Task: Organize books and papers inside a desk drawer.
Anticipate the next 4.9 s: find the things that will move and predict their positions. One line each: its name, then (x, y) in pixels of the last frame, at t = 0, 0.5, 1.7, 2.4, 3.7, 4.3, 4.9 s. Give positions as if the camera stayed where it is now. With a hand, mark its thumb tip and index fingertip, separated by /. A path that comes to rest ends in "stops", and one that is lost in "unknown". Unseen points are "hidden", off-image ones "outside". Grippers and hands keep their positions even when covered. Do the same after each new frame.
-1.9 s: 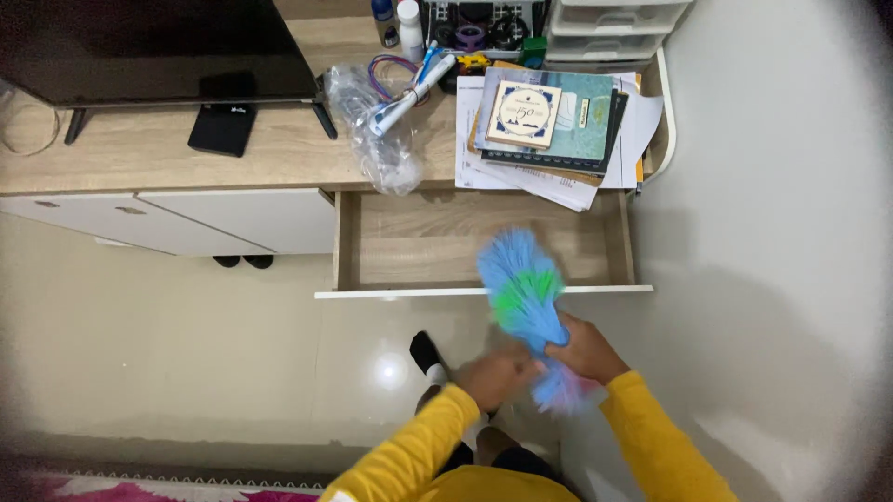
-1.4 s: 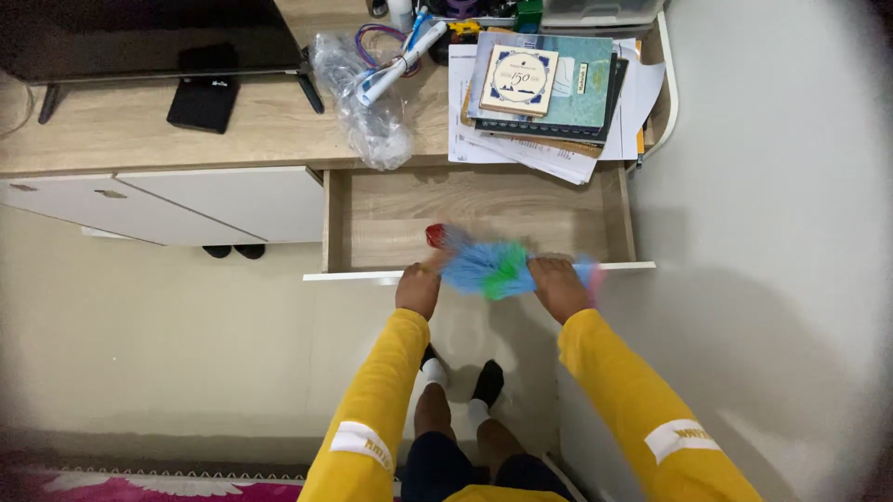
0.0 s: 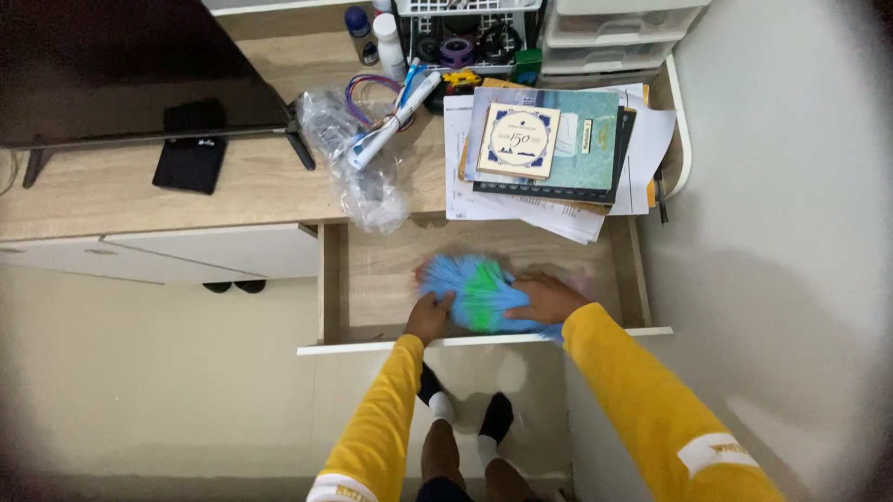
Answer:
blue and green feather duster: (491, 294) (518, 302) (561, 299) (550, 278) (453, 258) (440, 325) (401, 322)
left hand: (457, 296)/(451, 309) (507, 271)/(501, 257) (445, 270)/(444, 264) (480, 300)/(474, 283) (407, 302)/(404, 295) (350, 314)/(351, 307) (310, 353)/(299, 346)
right hand: (509, 315)/(513, 293) (567, 256)/(574, 253) (454, 199)/(450, 193) (578, 289)/(566, 268) (474, 262)/(455, 247) (469, 329)/(454, 321) (424, 317)/(425, 312)

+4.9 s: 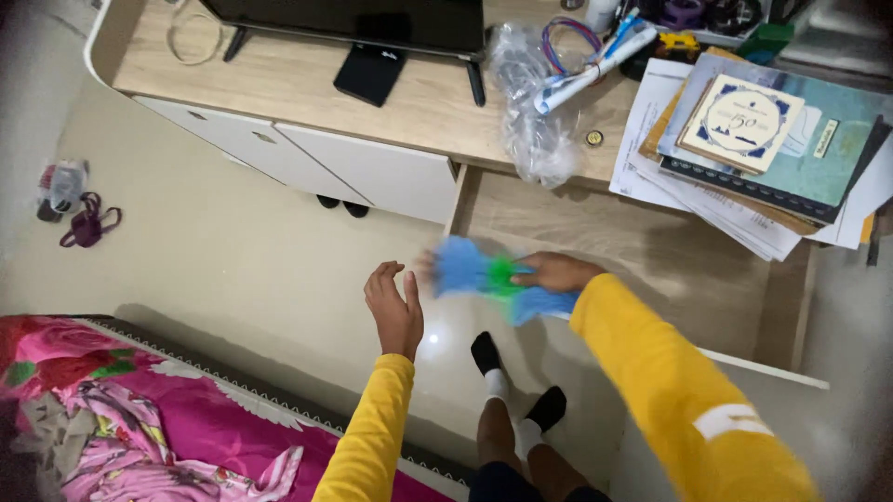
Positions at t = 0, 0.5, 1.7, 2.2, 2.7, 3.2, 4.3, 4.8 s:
blue and green feather duster: (500, 276) (539, 284) (525, 219) (663, 244) (582, 280) (522, 293) (636, 278) (587, 238)
left hand: (410, 275)/(400, 265) (416, 268)/(405, 258) (476, 243)/(475, 232) (522, 233)/(513, 217) (482, 240)/(478, 234) (453, 252)/(449, 248) (507, 277)/(504, 270) (466, 280)/(462, 277)
right hand: (516, 280)/(514, 276) (559, 291)/(561, 281) (521, 235)/(518, 225) (655, 248)/(650, 242) (593, 290)/(577, 285) (534, 299)/(524, 282) (648, 268)/(640, 264) (592, 239)/(584, 221)

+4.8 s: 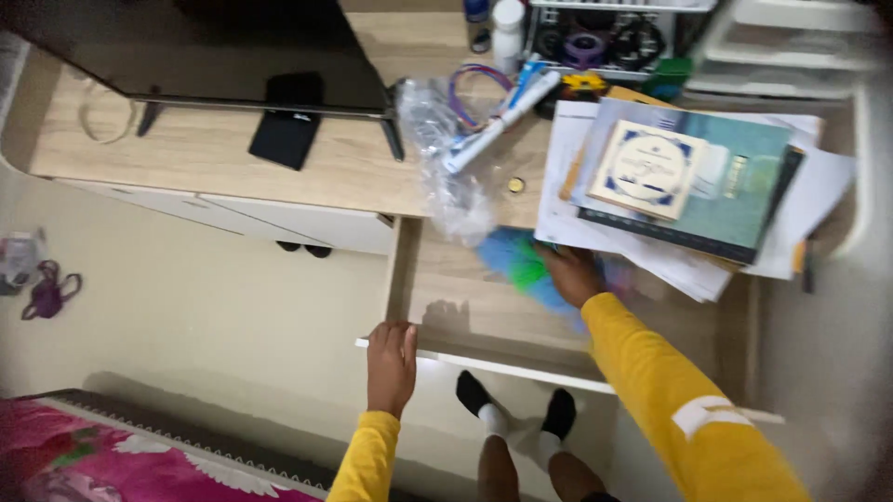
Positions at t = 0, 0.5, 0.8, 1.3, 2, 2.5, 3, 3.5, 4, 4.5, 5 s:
blue and green feather duster: (533, 268) (484, 270) (479, 322) (475, 324) (563, 348) (470, 301) (536, 304) (584, 297) (611, 269) (486, 287) (499, 312)
left hand: (414, 330)/(411, 326) (373, 334)/(368, 328) (375, 327)/(372, 321) (391, 312)/(389, 306) (405, 338)/(402, 330) (382, 352)/(377, 344) (431, 313)/(428, 306) (450, 303)/(447, 298) (431, 316)/(430, 310) (419, 327)/(415, 322) (413, 332)/(408, 325)
right hand: (545, 259)/(533, 242) (496, 272)/(481, 261) (495, 328)/(488, 314) (484, 330)/(477, 321) (580, 331)/(574, 317) (465, 297)/(468, 299) (545, 309)/(534, 297) (585, 302)/(581, 298) (626, 265)/(616, 246) (484, 270)/(488, 274) (500, 310)/(485, 296)

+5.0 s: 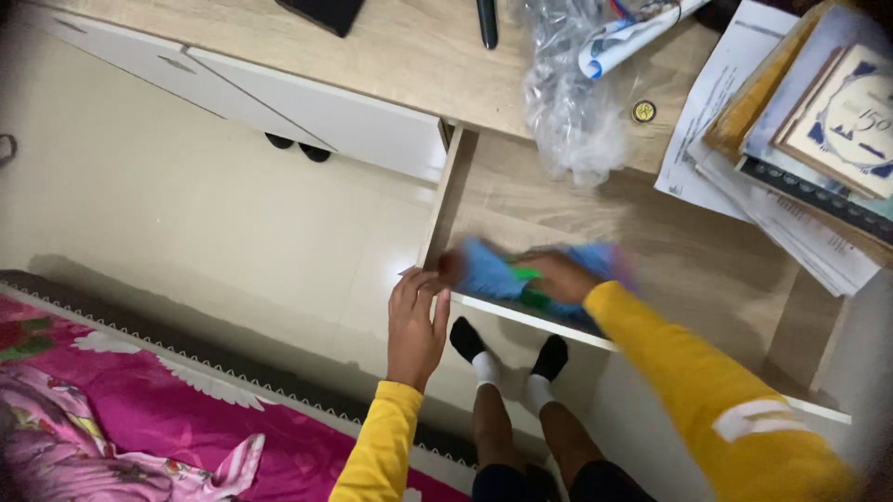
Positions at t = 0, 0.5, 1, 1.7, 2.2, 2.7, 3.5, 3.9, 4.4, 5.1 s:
blue and green feather duster: (527, 278) (534, 347) (660, 248) (595, 241) (547, 282) (512, 229) (673, 254) (618, 315) (575, 227) (615, 244)
left hand: (446, 294)/(440, 284) (456, 273)/(457, 255) (582, 314)/(571, 295) (448, 286)/(439, 274) (402, 273)/(411, 256) (421, 275)/(417, 262) (580, 308)/(573, 293) (534, 304)/(524, 286) (455, 298)/(443, 286) (452, 259)/(454, 249)
right hand: (529, 275)/(514, 257) (536, 327)/(523, 304) (671, 249)/(666, 248) (592, 241)/(592, 219) (546, 277)/(537, 263) (515, 230)/(502, 222) (658, 260)/(654, 245) (628, 320)/(615, 310) (575, 219)/(565, 193) (608, 247)/(600, 230)

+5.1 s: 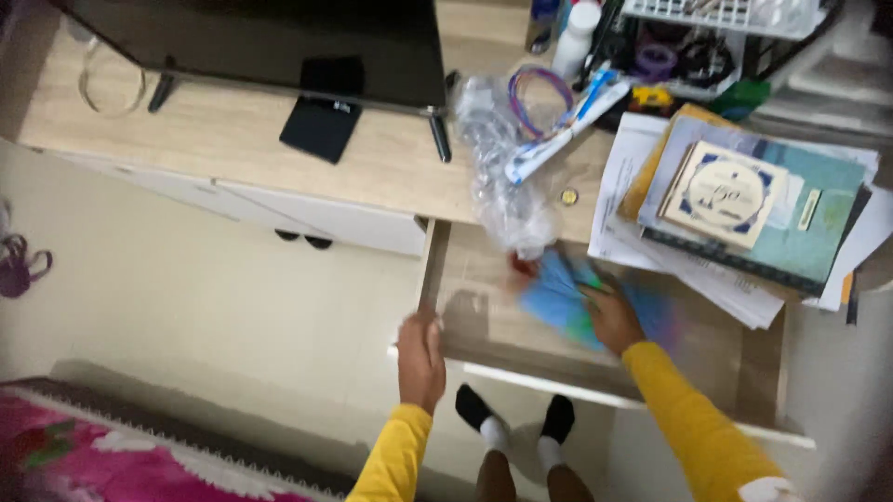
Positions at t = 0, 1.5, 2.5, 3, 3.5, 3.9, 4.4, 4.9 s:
blue and green feather duster: (580, 303) (588, 368) (586, 381) (590, 326) (500, 327) (573, 309) (516, 280) (567, 346)
left hand: (433, 327)/(436, 318) (479, 352)/(459, 324) (484, 349)/(452, 313) (487, 344)/(451, 310) (489, 339)/(446, 304) (486, 344)/(447, 308) (482, 344)/(440, 308) (475, 342)/(436, 307)
right hand: (574, 306)/(567, 291) (593, 364)/(581, 352) (592, 393)/(582, 371) (592, 332)/(570, 318) (497, 335)/(480, 318) (564, 322)/(556, 302) (515, 279)/(503, 266) (573, 347)/(556, 324)

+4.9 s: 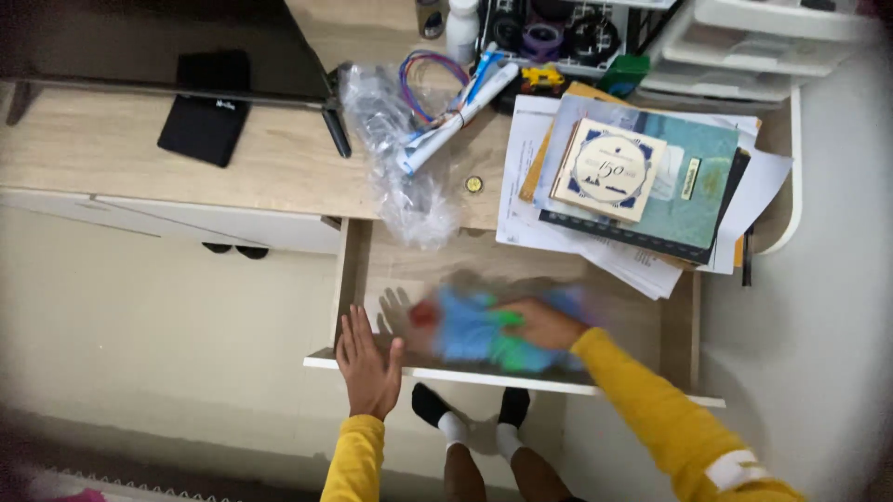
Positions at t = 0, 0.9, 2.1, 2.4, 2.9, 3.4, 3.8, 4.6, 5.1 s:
blue and green feather duster: (500, 332) (490, 267) (438, 348) (452, 264) (445, 345) (566, 291) (522, 326) (483, 329) (477, 343)
left hand: (399, 340)/(358, 309) (410, 339)/(371, 307) (385, 365)/(357, 338) (396, 333)/(366, 299) (417, 324)/(401, 303) (447, 323)/(430, 304) (404, 329)/(390, 312) (352, 307)/(346, 291) (399, 360)/(390, 334)
right hand: (505, 332)/(488, 311) (506, 277)/(481, 253) (446, 360)/(443, 353) (443, 288)/(428, 275) (447, 355)/(438, 344) (571, 280)/(564, 266) (529, 319)/(521, 315) (495, 322)/(486, 313) (493, 345)/(476, 330)

